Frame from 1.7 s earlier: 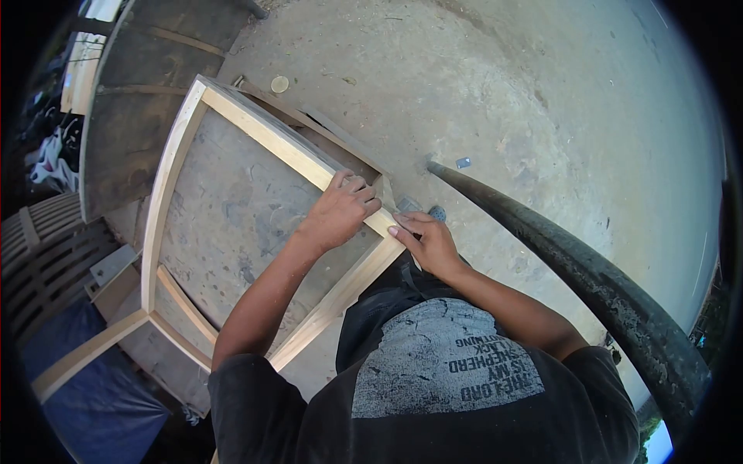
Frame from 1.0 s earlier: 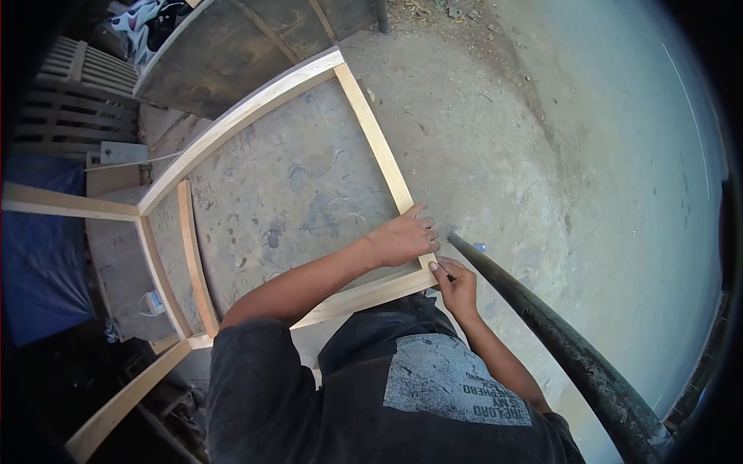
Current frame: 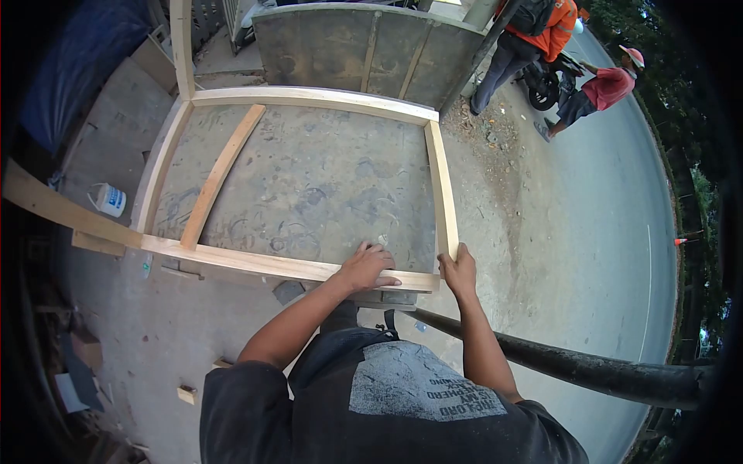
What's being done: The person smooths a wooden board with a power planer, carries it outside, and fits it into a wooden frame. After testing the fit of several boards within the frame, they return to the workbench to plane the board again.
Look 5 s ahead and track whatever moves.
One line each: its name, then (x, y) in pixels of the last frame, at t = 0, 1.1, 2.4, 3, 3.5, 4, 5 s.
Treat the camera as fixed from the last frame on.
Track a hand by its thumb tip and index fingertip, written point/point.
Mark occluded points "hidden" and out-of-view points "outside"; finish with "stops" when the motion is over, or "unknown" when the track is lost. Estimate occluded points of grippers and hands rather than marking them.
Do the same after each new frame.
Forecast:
pale wooden board: (442, 188) (122, 395) hidden (18, 280) hidden hidden hidden
left hand: (397, 284)/(388, 270) (114, 400)/(121, 395) unknown
right hand: (442, 255)/(451, 253) (121, 365)/(131, 378) unknown

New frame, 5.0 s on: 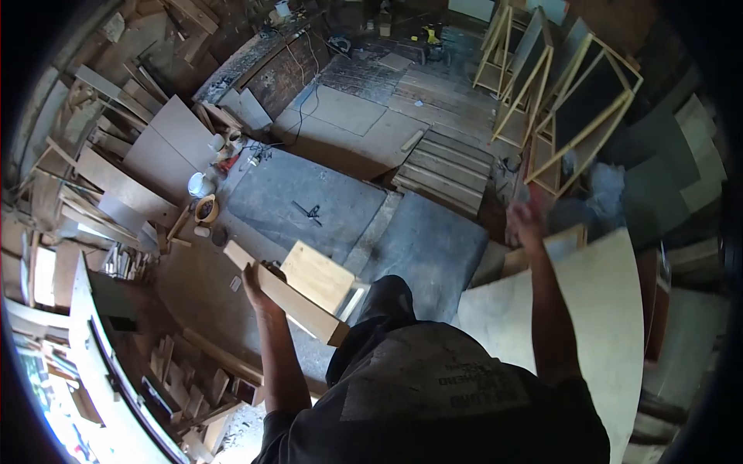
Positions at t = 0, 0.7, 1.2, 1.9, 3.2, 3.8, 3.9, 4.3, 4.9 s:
pale wooden board: (284, 296) (313, 74) (299, 65) (253, 52) (249, 54) stops
blue power planer: hidden (267, 30) (267, 30) (267, 30) (269, 35) (257, 40) (253, 41) (242, 47) (229, 56)
left hand: (245, 264)/(263, 263) (288, 72)/(296, 75) (289, 64)/(281, 70) (247, 54)/(239, 58) (238, 57)/(231, 62) (237, 57)/(231, 62) (236, 57)/(231, 62) (231, 62)/(231, 64) (246, 58)/(248, 60)
right hand: (510, 212)/(511, 211) (458, 111)/(461, 112) (374, 36)/(374, 37) (303, 35)/(304, 36) (270, 29)/(273, 31) (257, 36)/(261, 38) (253, 38)/(257, 39) (237, 47)/(242, 48) (221, 57)/(227, 57)

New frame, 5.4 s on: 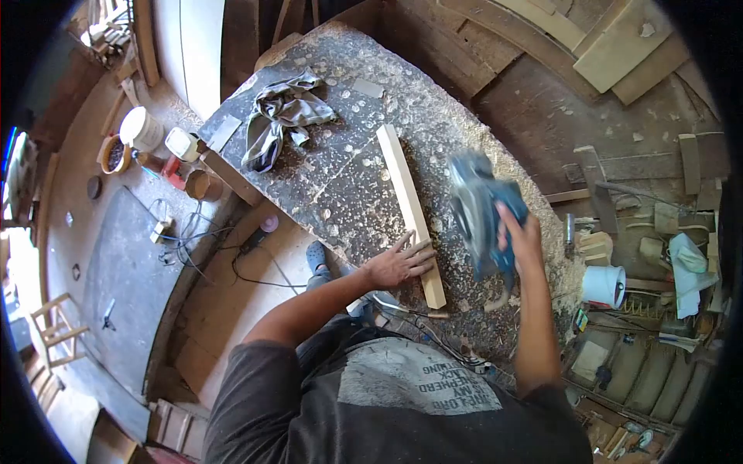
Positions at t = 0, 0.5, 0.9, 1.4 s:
pale wooden board: (412, 213) (428, 231) (425, 227) (423, 219)
blue power planer: (485, 215) (495, 344) (463, 340) (462, 307)
left hand: (416, 279)/(433, 260) (443, 291)/(454, 283) (445, 205)/(441, 179) (433, 185)/(424, 152)
right hand: (499, 204)/(502, 224) (510, 353)/(506, 362) (471, 361)/(473, 355) (470, 323)/(472, 319)

